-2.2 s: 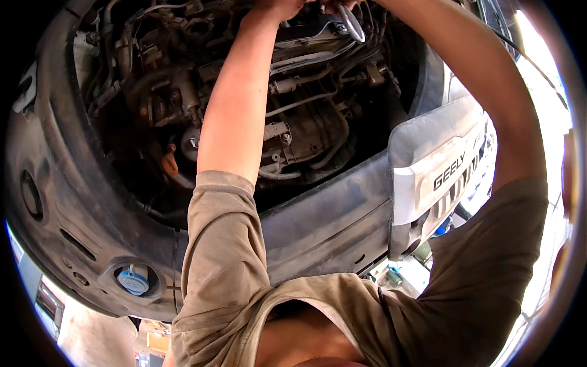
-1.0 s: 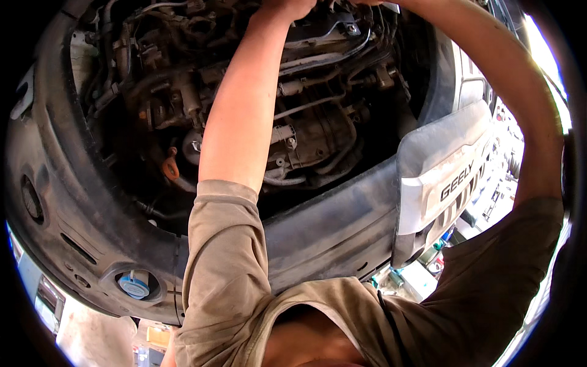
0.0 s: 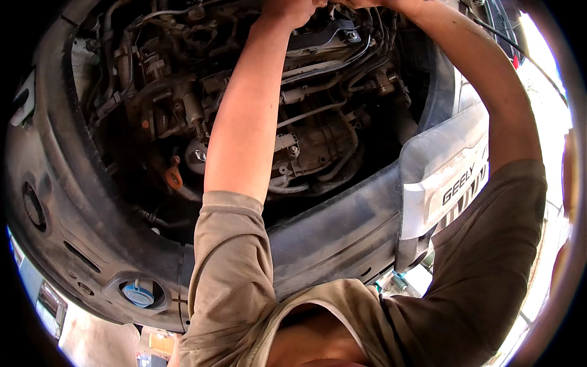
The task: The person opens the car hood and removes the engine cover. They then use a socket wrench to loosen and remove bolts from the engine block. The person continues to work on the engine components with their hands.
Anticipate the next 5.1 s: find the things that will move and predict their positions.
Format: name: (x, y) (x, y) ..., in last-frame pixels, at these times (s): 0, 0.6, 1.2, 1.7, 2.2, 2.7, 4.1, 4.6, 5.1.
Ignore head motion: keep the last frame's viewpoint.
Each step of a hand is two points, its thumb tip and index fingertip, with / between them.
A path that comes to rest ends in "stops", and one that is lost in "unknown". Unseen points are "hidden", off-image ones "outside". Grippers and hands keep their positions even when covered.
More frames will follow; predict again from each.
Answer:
chrome ratchet socket wrench: hidden hidden hidden (386, 16) (385, 19) (385, 21) (394, 7) (356, 14) (395, 11)
left hand: (326, 2)/(318, 1) outside (352, 1)/outside (356, 0)/outside (361, 1)/outside (367, 4)/outside (370, 3)/outside (348, 0)/outside (362, 6)/outside
right hand: (322, 0)/outside outside outside (356, 2)/(362, 1) outside (363, 5)/(373, 6) (396, 23)/(396, 18) (344, 16)/(356, 24) (391, 23)/(397, 17)

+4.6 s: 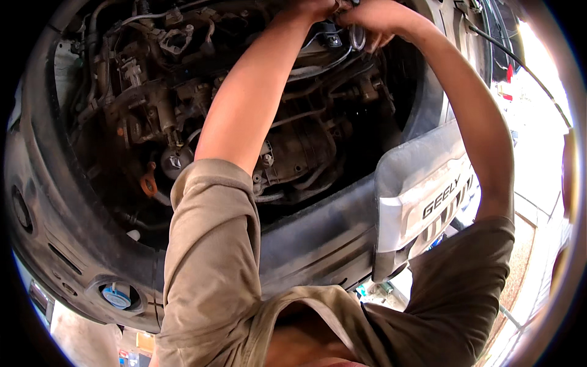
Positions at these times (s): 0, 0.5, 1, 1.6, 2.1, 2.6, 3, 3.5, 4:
chrome ratchet socket wrench: (354, 24) (396, 24) (383, 26) (361, 23) (384, 34) (392, 14) (391, 16) (357, 20) (392, 31)
left hand: (348, 9)/(344, 8) (362, 16)/(361, 7) (367, 16)/(361, 8) (351, 12)/(350, 6) (359, 16)/(355, 8) (362, 15)/(356, 9) (366, 17)/(361, 7) (348, 11)/(343, 4) (364, 16)/(358, 5)
right hand: (342, 25)/(353, 34) (389, 36)/(397, 31) (378, 30)/(383, 25) (338, 15)/(349, 35) (376, 39)/(383, 43) (395, 33)/(399, 29) (393, 25)/(391, 16) (348, 36)/(360, 41) (391, 43)/(396, 46)

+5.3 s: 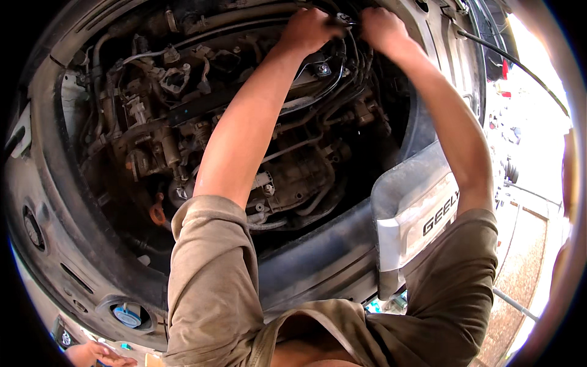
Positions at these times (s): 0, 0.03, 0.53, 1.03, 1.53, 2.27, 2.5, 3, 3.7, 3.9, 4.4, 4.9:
chrome ratchet socket wrench: (365, 26) (363, 31) (359, 47) (364, 46) (360, 48) (356, 51) (354, 53) (365, 47) (380, 40) hidden hidden hidden
left hand: (339, 32)/(332, 25) (338, 32)/(330, 24) (332, 34)/(326, 25) (338, 30)/(330, 22) (344, 31)/(335, 22) (347, 30)/(344, 26) (334, 28)/(325, 23) (349, 34)/(340, 26) (334, 32)/(326, 27) (331, 33)/(324, 28) (326, 30)/(322, 23) (317, 30)/(317, 10)
right hand: (358, 38)/(367, 33) (356, 39)/(364, 33) (343, 47)/(356, 42) (358, 50)/(365, 53) (367, 42)/(366, 40) (376, 32)/(378, 33) (344, 54)/(356, 53) (378, 50)/(381, 44) (367, 42)/(368, 39) (350, 30)/(348, 20) (338, 26)/(341, 7) (328, 24)/(328, 9)

